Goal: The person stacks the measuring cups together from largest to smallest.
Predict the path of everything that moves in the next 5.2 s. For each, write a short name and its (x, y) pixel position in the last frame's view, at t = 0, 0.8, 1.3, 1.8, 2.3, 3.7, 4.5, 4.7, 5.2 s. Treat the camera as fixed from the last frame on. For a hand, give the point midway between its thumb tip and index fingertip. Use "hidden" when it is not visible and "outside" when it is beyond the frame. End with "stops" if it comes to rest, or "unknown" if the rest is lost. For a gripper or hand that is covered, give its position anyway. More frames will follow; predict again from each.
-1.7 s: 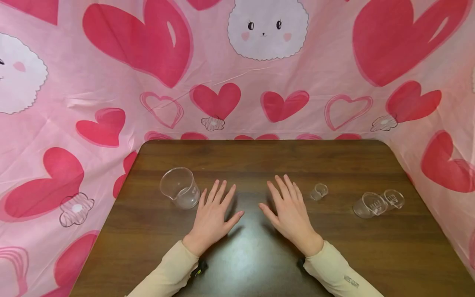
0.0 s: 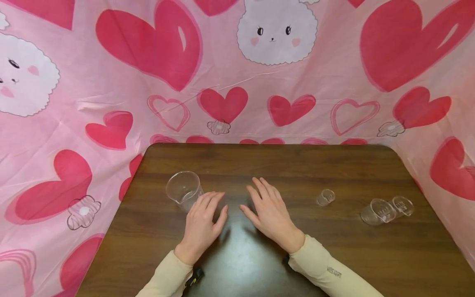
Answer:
large clear measuring beaker: (185, 191) (185, 191) (185, 191) (185, 191) (185, 192) (198, 194) (220, 198) (225, 198) (238, 199)
left hand: (225, 201) (202, 199) (172, 189) (153, 186) (164, 186) (181, 190) (202, 194) (209, 195) (222, 195)
right hand: (244, 198) (233, 199) (224, 197) (210, 193) (198, 192) (203, 194) (226, 196) (232, 196) (244, 197)

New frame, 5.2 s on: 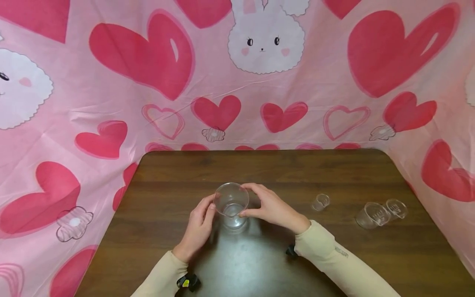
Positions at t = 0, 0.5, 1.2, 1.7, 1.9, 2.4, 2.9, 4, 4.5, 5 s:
large clear measuring beaker: (232, 205) (246, 204) (256, 203) (261, 206) stops
left hand: (217, 202) (236, 206) (253, 205) (259, 206) stops
right hand: (239, 204) (254, 203) (264, 202) (269, 205) (269, 205) (270, 204) (281, 205) (324, 209) (343, 211) (366, 212)

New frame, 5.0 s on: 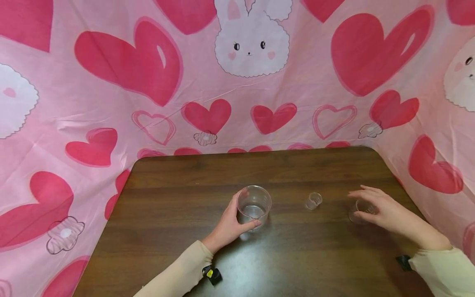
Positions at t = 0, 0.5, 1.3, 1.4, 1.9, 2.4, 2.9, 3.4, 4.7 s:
medium clear measuring beaker: (362, 211) (362, 211) (362, 212) (362, 211) (361, 212) (358, 213) (355, 213) (350, 213) (320, 198)
right hand: (357, 208) (367, 211) (370, 210) (370, 211) (368, 214) (365, 214) (363, 215) (356, 213) (325, 200)

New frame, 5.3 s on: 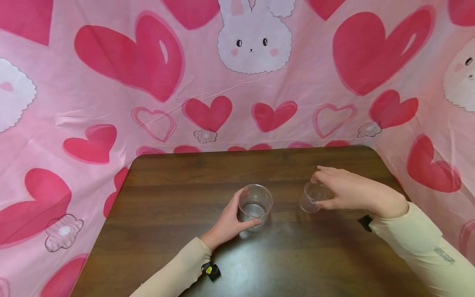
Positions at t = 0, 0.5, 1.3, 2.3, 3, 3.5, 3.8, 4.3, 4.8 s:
medium clear measuring beaker: (313, 196) (305, 194) (287, 191) (267, 191) (259, 196) (255, 199) (253, 201) (253, 205) (252, 206)
right hand: (317, 198) (308, 194) (289, 189) (269, 191) (261, 198) (256, 202) (255, 203) (254, 206) (253, 208)

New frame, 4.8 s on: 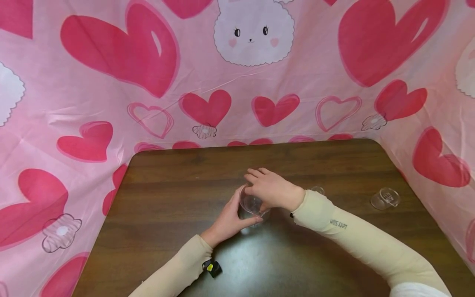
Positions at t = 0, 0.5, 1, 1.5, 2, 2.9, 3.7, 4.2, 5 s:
right hand: (254, 206) (255, 205) (255, 199) (267, 193) (276, 191) (305, 191) (331, 191) (343, 192) (367, 196)

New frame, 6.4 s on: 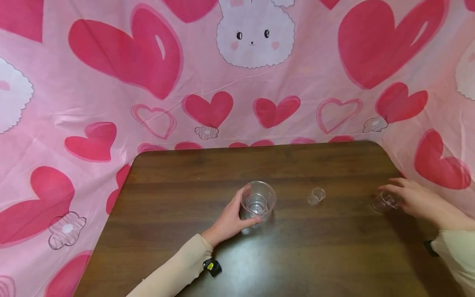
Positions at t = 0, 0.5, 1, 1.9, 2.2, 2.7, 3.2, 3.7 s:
small clear measuring beaker: (385, 201) (384, 201) (382, 202) (380, 201) (377, 202) (369, 203) (361, 204) (355, 204)
right hand: (395, 200) (390, 198) (393, 202) (388, 204) (385, 205) (376, 205) (366, 207) (359, 208)

